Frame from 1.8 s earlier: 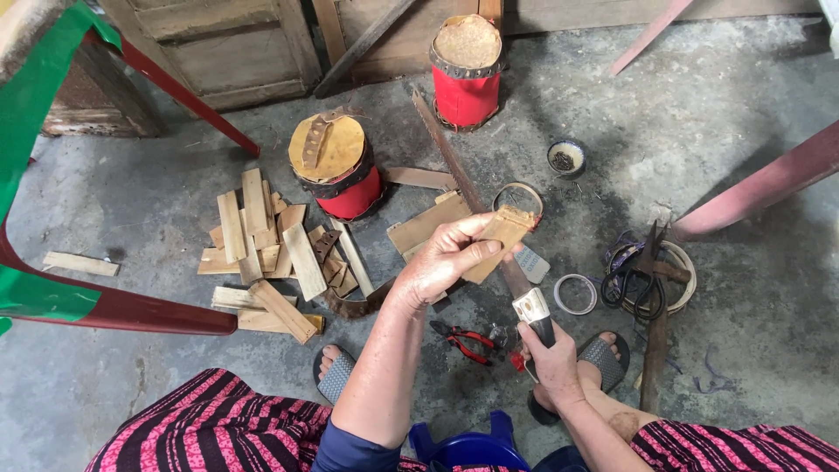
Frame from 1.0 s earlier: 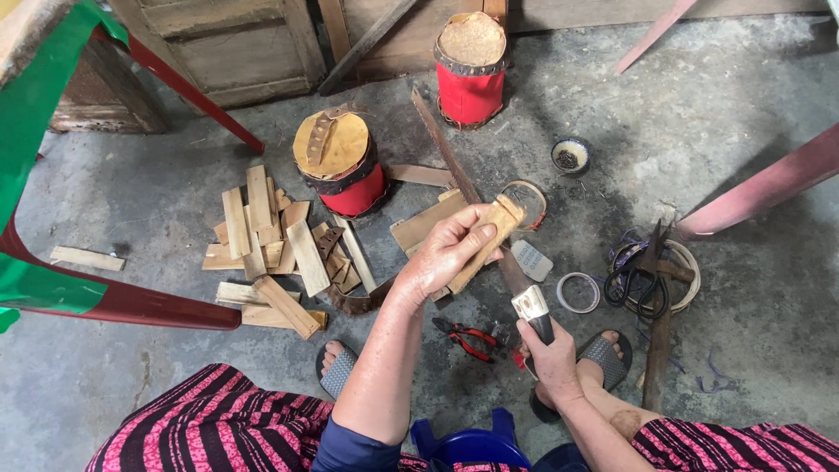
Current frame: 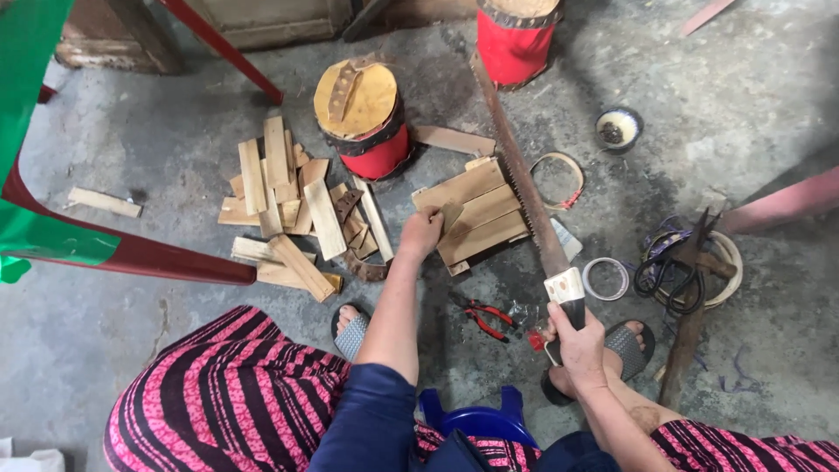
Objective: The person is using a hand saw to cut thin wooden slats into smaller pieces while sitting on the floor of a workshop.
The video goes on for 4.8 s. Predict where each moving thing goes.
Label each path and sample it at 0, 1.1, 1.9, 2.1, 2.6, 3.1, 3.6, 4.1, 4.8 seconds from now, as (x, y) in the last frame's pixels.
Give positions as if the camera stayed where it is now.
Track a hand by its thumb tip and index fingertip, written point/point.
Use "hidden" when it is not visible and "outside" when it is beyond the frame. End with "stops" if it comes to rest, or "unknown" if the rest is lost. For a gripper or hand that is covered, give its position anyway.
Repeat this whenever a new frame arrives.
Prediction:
hand saw with black and white handle: (530, 203) (477, 207) (460, 210) (461, 206) (460, 210) (458, 207) (450, 199) (450, 199) (457, 217)
thin wooden slat: (459, 189) (460, 203) stops
left hand: (439, 215)/(438, 211) (449, 207)/(439, 197) (429, 194)/(425, 204) stops
right hand: (554, 308)/(554, 315) (505, 288)/(516, 302) (487, 286)/(497, 293) (489, 285)/(496, 295) (490, 286)/(499, 296) (489, 288)/(498, 295) (477, 276)/(487, 281) (479, 277)/(489, 284) (492, 289)/(499, 295)

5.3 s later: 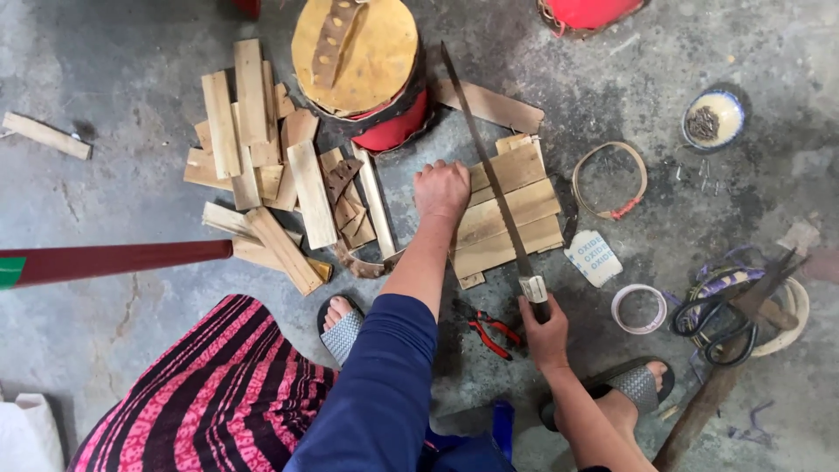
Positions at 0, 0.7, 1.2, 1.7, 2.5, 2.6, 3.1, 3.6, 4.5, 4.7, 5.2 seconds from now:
hand saw with black and white handle: (497, 191) (495, 185) (492, 169) (498, 189) (489, 172) (503, 204) (503, 206) (503, 206) (490, 169) (497, 190) (498, 189)
right hand: (526, 294)/(524, 300) (514, 289)/(527, 300) (518, 279)/(532, 284) (523, 293)/(531, 298) (514, 275)/(526, 281) (526, 314)/(534, 318) (526, 311)/(532, 317) (532, 316)/(538, 319) (511, 275)/(523, 281) (519, 293)/(530, 297) (520, 293)/(528, 299)

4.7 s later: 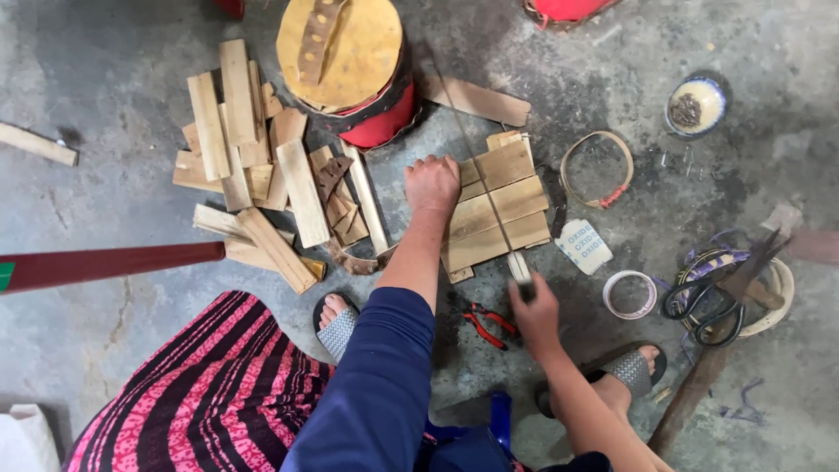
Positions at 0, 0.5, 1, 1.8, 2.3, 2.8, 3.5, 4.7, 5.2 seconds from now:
hand saw with black and white handle: (484, 182) (484, 181) (489, 199) (494, 197) (467, 149) (476, 159) (492, 199) (493, 196) (481, 167)
right hand: (509, 283)/(521, 286) (511, 282)/(518, 288) (517, 303)/(527, 313) (524, 301)/(533, 306) (498, 246)/(509, 248) (499, 258)/(513, 264) (518, 305)/(524, 315) (524, 299)/(531, 306) (509, 272)/(522, 280)

